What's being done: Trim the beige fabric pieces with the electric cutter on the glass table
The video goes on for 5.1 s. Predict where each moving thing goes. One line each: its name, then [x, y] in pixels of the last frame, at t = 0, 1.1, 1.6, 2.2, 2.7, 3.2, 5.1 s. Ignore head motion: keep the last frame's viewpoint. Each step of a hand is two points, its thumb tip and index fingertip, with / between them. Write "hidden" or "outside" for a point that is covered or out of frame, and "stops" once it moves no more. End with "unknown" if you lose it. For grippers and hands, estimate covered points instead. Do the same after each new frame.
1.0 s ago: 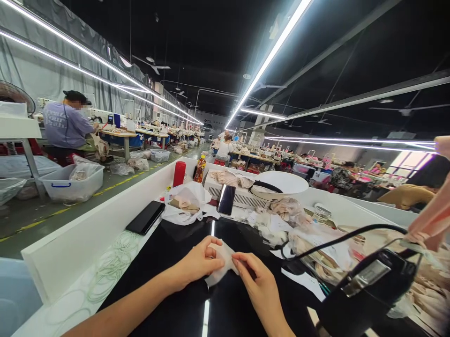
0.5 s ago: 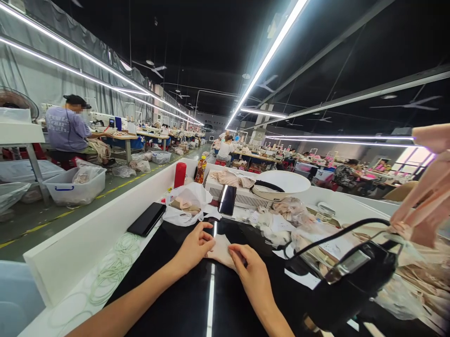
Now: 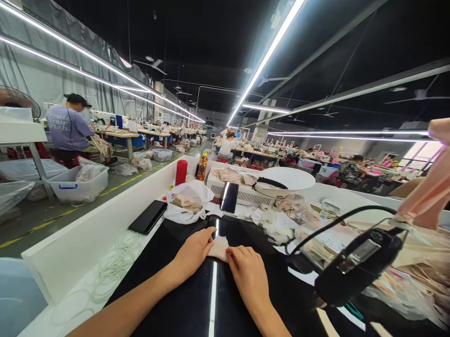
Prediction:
translucent mesh fabric piece: hidden hidden hidden outside [374, 331] [421, 327] outside
left hand: [210, 244]/[218, 233] [237, 277]/[246, 273] outside outside outside outside [250, 303]/[246, 297]
right hand: [231, 252]/[227, 256] outside outside outside [387, 317]/[373, 324] outside outside

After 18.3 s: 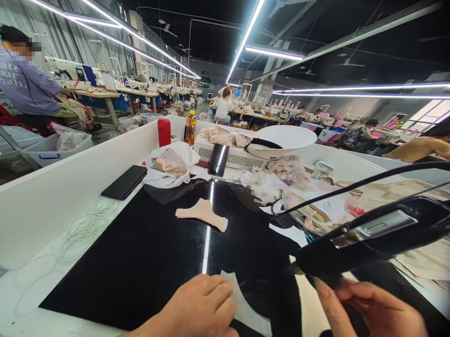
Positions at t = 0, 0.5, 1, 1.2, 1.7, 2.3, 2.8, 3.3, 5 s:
black electric cutter: [373, 236] [338, 231] [302, 240] [304, 239] [304, 238] [295, 237] [297, 238] [302, 236] hidden
left hand: [245, 336]/[231, 304] outside/[232, 305] outside/[231, 304] stops

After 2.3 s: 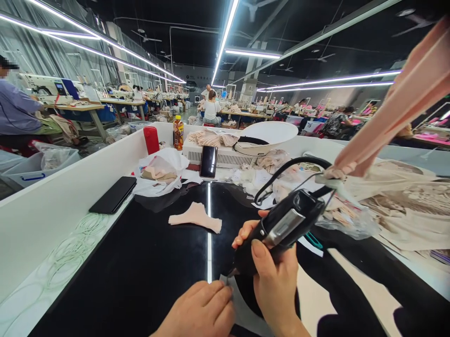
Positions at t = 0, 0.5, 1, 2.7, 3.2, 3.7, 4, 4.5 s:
translucent mesh fabric piece: [240, 308] [241, 307] [242, 307] hidden hidden [253, 310] [250, 315] [261, 321]
black electric cutter: [280, 231] [282, 232] [286, 229] hidden hidden [404, 292] [396, 297] [400, 296]

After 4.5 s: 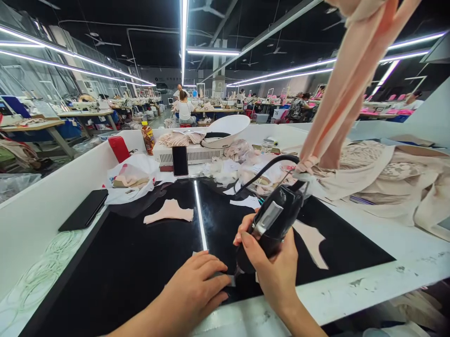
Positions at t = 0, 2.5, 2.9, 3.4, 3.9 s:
translucent mesh fabric piece: [226, 280] [187, 279] [185, 286] [190, 284] [193, 283]
black electric cutter: [273, 223] [224, 233] [205, 229] [196, 225] [194, 224]
left hand: [228, 293]/[233, 282] [160, 305]/[164, 280] [164, 306]/[171, 286] [163, 297]/[168, 290] [163, 297]/[172, 278]
right hand: [243, 227]/[258, 217] [191, 243]/[208, 231] [178, 238]/[194, 224] [168, 236]/[183, 223] [165, 238]/[181, 221]

